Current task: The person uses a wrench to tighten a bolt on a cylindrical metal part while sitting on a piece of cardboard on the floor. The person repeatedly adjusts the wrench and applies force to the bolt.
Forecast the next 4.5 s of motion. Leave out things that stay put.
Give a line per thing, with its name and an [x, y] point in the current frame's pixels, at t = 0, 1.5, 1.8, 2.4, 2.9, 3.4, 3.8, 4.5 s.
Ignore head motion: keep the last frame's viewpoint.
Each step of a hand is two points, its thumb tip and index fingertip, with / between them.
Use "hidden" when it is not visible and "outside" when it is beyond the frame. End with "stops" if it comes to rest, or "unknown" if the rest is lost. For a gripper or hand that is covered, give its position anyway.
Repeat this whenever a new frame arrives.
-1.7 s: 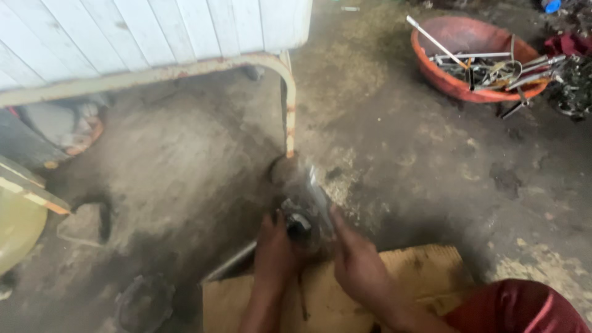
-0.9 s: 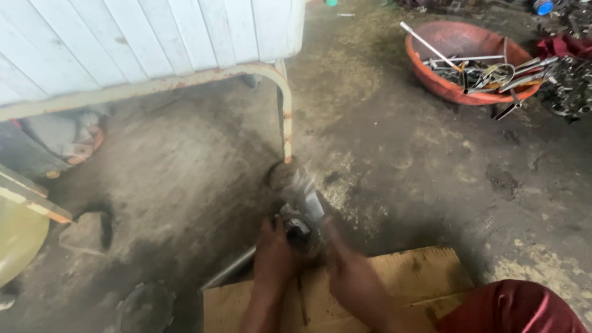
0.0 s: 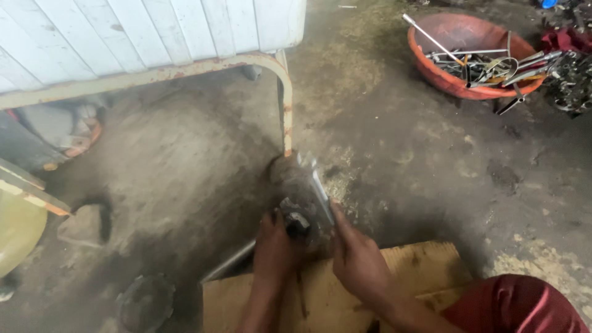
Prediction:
silver open-end wrench: [320, 192] [314, 209] [320, 202] [314, 193] [309, 226] [321, 216] [311, 222] [315, 216]
left hand: [319, 246]/[278, 211] [319, 241]/[275, 215] [319, 242]/[287, 216] [318, 253]/[281, 220] [320, 241]/[291, 214] [323, 259]/[279, 207] [324, 252]/[282, 212] [325, 254]/[282, 215]
right hand: [333, 245]/[333, 208] [331, 249]/[325, 240] [337, 250]/[336, 219] [331, 250]/[329, 210] [329, 259]/[320, 231] [340, 245]/[336, 212] [333, 252]/[322, 226] [340, 245]/[329, 218]

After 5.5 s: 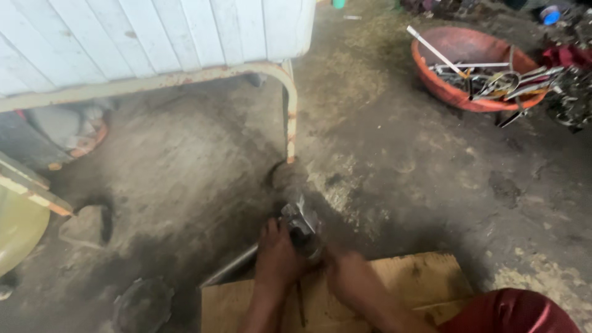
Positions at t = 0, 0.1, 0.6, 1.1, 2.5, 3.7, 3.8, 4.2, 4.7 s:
silver open-end wrench: [309, 222] [310, 221] [330, 187] [314, 226] [315, 231] [322, 221] [346, 197] [337, 219] [344, 214]
left hand: [322, 259]/[286, 219] [320, 258]/[285, 217] [324, 258]/[285, 216] [324, 260]/[286, 217] [315, 255]/[286, 215] [330, 255]/[291, 212] [328, 260]/[285, 209] [332, 260]/[282, 211] [291, 244]/[282, 229]
right hand: [328, 256]/[318, 228] [329, 256]/[321, 228] [343, 246]/[346, 211] [332, 261]/[323, 223] [331, 257]/[320, 232] [339, 238]/[336, 233] [357, 222]/[352, 216] [335, 237]/[335, 241] [338, 234]/[339, 237]

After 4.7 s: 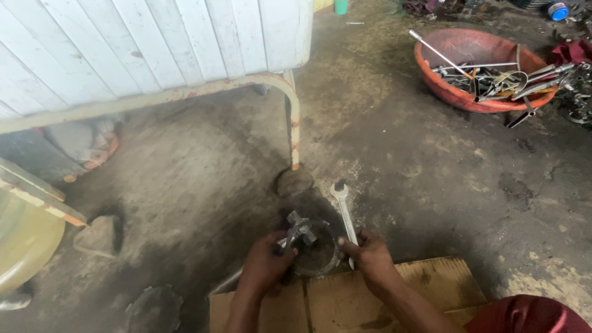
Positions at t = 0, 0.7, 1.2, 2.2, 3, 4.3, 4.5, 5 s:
silver open-end wrench: [347, 220] [323, 224] [320, 236] [330, 204] [320, 231] [319, 229] [319, 207] [311, 236]
right hand: [341, 241]/[343, 244] [347, 252]/[340, 231] [342, 258]/[335, 241] [354, 249]/[350, 218] [345, 262]/[335, 234] [343, 265]/[334, 238] [346, 258]/[337, 225] [338, 268]/[321, 236]

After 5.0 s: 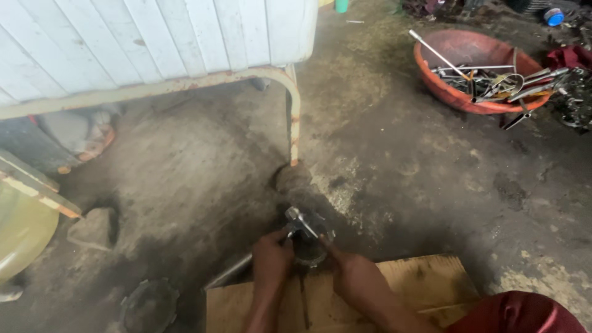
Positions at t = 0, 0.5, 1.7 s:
silver open-end wrench: [310, 230] [317, 199] [317, 209]
right hand: [335, 262]/[320, 231] [344, 249]/[337, 216] [338, 247]/[329, 217]

